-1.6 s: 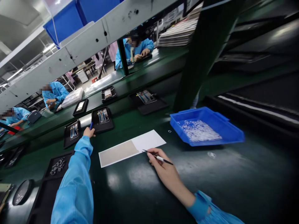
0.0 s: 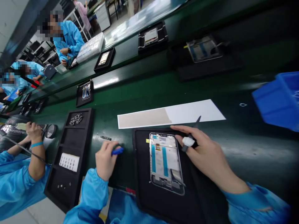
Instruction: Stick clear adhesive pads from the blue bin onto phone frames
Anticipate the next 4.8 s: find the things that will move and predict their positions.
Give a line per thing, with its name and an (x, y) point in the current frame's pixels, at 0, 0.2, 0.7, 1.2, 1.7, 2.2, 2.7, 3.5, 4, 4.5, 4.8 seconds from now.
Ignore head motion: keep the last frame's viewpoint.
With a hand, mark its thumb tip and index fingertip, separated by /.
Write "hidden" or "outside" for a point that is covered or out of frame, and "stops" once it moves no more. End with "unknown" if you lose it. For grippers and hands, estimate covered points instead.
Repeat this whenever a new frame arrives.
blue pen tool with cream tip: (117, 151) (109, 141) (106, 141) (124, 149) (118, 170) (122, 152) (124, 138) (129, 144) stops
black tweezers with white wrap: (189, 140) (189, 140) (188, 140) (177, 156) (177, 153) (175, 154) (185, 151) stops
left hand: (119, 149)/(119, 144) (109, 141)/(109, 136) (109, 141)/(109, 139) (141, 150)/(140, 147) (123, 167)/(137, 161) unknown
right hand: (177, 135)/(171, 128) (178, 136)/(172, 128) (177, 135)/(172, 128) (155, 150)/(156, 142) (156, 147)/(158, 143) (153, 149)/(156, 142) (162, 142)/(166, 136) (163, 143)/(166, 137) (164, 143)/(167, 138) stops

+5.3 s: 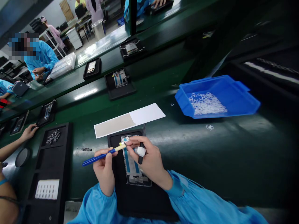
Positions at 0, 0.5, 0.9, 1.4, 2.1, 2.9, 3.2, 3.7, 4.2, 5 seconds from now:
blue pen tool with cream tip: (104, 156) (104, 152) (101, 153) (116, 143) (122, 141) (131, 137) (102, 132) (136, 151) (132, 162) (110, 181)
black tweezers with white wrap: (142, 151) (168, 138) (231, 97) (149, 138) (146, 143) (146, 143) (145, 143) (169, 136) (152, 140) (163, 140)
left hand: (109, 152)/(107, 152) (108, 149)/(106, 148) (112, 150)/(106, 148) (123, 142)/(123, 140) (129, 141)/(131, 138) (135, 138)/(135, 137) (112, 133)/(114, 132) (124, 146)/(130, 140) (122, 152)/(127, 147) (110, 178)/(110, 161)
right hand: (129, 146)/(129, 140) (156, 131)/(160, 126) (214, 98)/(216, 90) (146, 135)/(137, 133) (146, 141)/(134, 137) (147, 140)/(135, 137) (144, 140)/(136, 138) (157, 130)/(147, 129) (140, 139)/(142, 142) (148, 136)/(146, 137)

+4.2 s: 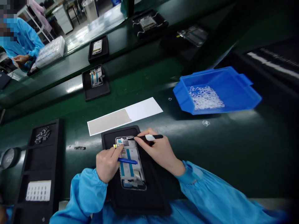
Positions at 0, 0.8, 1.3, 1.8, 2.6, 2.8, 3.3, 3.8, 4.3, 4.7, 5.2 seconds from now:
blue pen tool with cream tip: (127, 161) (104, 180) (59, 163) (37, 105) (77, 129) (92, 183) (141, 193) (89, 155) (86, 153) (88, 158) (99, 180)
black tweezers with white wrap: (149, 138) (160, 137) (170, 135) (140, 135) (161, 125) (161, 128) (139, 140) (139, 141) (139, 141) (131, 153) (131, 150)
black tray with phone frame: (132, 169) (131, 170) (91, 140) (49, 99) (34, 106) stops
black tray with phone frame: (96, 82) (96, 82) (96, 82) (96, 82) (110, 116) (130, 161) (132, 165) (134, 168) (132, 169) stops
left hand: (117, 150)/(122, 145) (105, 177)/(104, 160) (71, 158)/(67, 145) (47, 104)/(47, 107) (89, 131)/(84, 128) (108, 185)/(100, 176) (135, 187)/(134, 174) (82, 155)/(85, 148) (81, 153)/(84, 150) (102, 152)/(103, 150) (104, 165)/(112, 160)
right hand: (136, 137)/(138, 139) (144, 133)/(142, 134) (156, 128)/(148, 120) (139, 135)/(130, 128) (154, 119)/(150, 116) (152, 121)/(151, 117) (133, 137)/(128, 132) (132, 138)/(129, 134) (132, 138)/(128, 134) (117, 152)/(117, 146) (117, 149)/(118, 145)

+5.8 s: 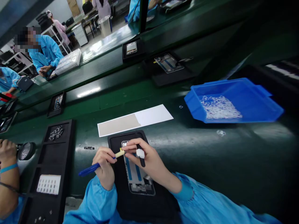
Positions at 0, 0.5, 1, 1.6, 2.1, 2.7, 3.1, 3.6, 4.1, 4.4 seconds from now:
blue pen tool with cream tip: (100, 164) (102, 153) (104, 165) (107, 153) (104, 158) (123, 146) (125, 141) (128, 142) stops
black tweezers with white wrap: (140, 153) (143, 146) (146, 151) (151, 149) (256, 102) (147, 145) stops
left hand: (98, 156)/(113, 165) (110, 150)/(108, 150) (114, 156)/(113, 157) (113, 151)/(111, 150) (114, 154)/(110, 152) (130, 144)/(130, 142) (132, 140)/(132, 138) (134, 141)/(134, 139) stops
right hand: (125, 153)/(127, 146) (129, 148)/(128, 141) (130, 149)/(133, 144) (136, 150)/(140, 145) (242, 99)/(249, 94) (149, 140)/(138, 140) stops

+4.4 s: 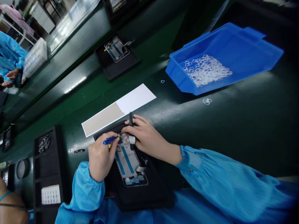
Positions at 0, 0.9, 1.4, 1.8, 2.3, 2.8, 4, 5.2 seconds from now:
blue pen tool with cream tip: (110, 141) (105, 141) (110, 139) (115, 150) (119, 149) (98, 152) (126, 125) (116, 135)
black tweezers with white wrap: (132, 138) (132, 139) (133, 139) (132, 139) (132, 140) (130, 141) (137, 101) (138, 137)
left hand: (116, 139)/(116, 136) (113, 141)/(113, 138) (115, 140)/(115, 138) (119, 145)/(121, 143) (119, 145)/(122, 143) (96, 151)/(102, 150) (123, 127)/(120, 120) (118, 140)/(116, 144)
right hand: (132, 133)/(121, 135) (134, 133)/(125, 137) (134, 134)/(124, 137) (134, 134)/(125, 139) (134, 135)/(124, 139) (129, 137)/(123, 142) (125, 106)/(131, 107) (123, 138)/(130, 143)

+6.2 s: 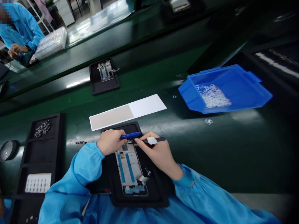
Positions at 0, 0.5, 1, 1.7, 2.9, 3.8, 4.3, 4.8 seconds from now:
blue pen tool with cream tip: (130, 136) (128, 135) (127, 133) (101, 190) (94, 93) (143, 196) (104, 175) (89, 147)
black tweezers with white wrap: (151, 141) (146, 143) (146, 139) (163, 140) (159, 121) (146, 132) stops
black tray with phone frame: (132, 169) (132, 169) (132, 169) (127, 161) (51, 97) stops
black tray with phone frame: (105, 75) (105, 75) (105, 75) (105, 75) (94, 71) (139, 170) (133, 168) (132, 166)
left hand: (125, 140)/(124, 139) (124, 140)/(123, 140) (125, 140)/(124, 137) (105, 181)/(97, 157) (88, 96)/(89, 93) (140, 185)/(137, 171) (104, 164)/(106, 160) (83, 146)/(86, 143)
right hand: (135, 137)/(140, 144) (132, 140)/(138, 146) (133, 138)/(138, 144) (149, 130)/(147, 128) (151, 116)/(144, 116) (138, 129)/(136, 123) (138, 131)/(133, 124) (138, 131)/(134, 124)

